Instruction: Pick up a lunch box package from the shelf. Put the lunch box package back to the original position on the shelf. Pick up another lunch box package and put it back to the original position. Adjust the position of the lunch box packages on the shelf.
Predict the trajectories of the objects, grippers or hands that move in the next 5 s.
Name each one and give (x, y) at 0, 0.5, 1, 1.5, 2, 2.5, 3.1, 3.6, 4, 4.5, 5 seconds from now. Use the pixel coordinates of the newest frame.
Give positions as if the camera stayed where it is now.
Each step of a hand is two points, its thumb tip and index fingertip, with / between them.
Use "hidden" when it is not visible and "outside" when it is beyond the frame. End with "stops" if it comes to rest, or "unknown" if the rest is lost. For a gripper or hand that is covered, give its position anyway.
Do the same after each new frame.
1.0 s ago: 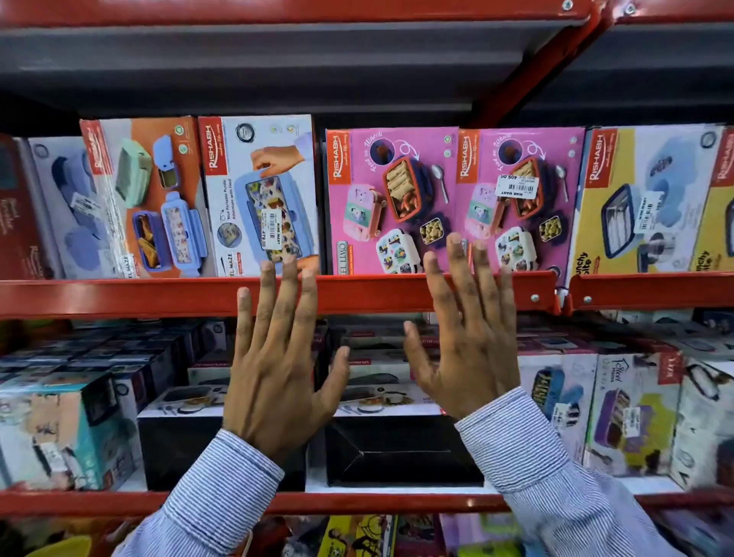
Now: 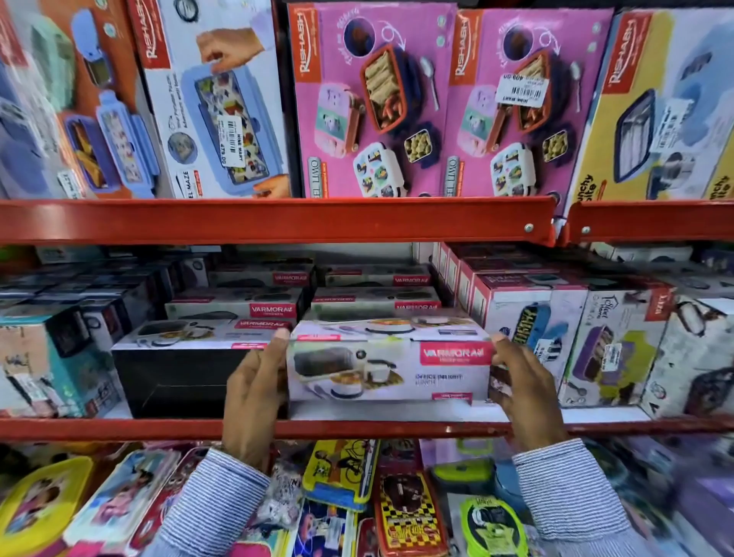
white and pink Varmora lunch box package: (201, 369) (201, 369) (201, 369) (201, 369) (180, 359) (197, 360) (203, 371) stops
left hand: (288, 336)/(292, 368) (311, 405)/(304, 370) (316, 420)/(299, 377) (140, 386)/(109, 356) (92, 341)/(119, 345) (112, 388)/(110, 353) (128, 405)/(124, 374) (112, 413)/(106, 380) (225, 420)/(226, 398) (330, 405)/(301, 373) (315, 410)/(298, 381)
right hand: (493, 337)/(485, 355) (466, 390)/(472, 377) (460, 406)/(473, 388) (244, 376)/(274, 342) (225, 337)/(267, 331) (253, 387)/(279, 367) (258, 406)/(288, 379) (258, 426)/(288, 389) (387, 432)/(405, 398) (441, 415)/(477, 383) (440, 423)/(469, 387)

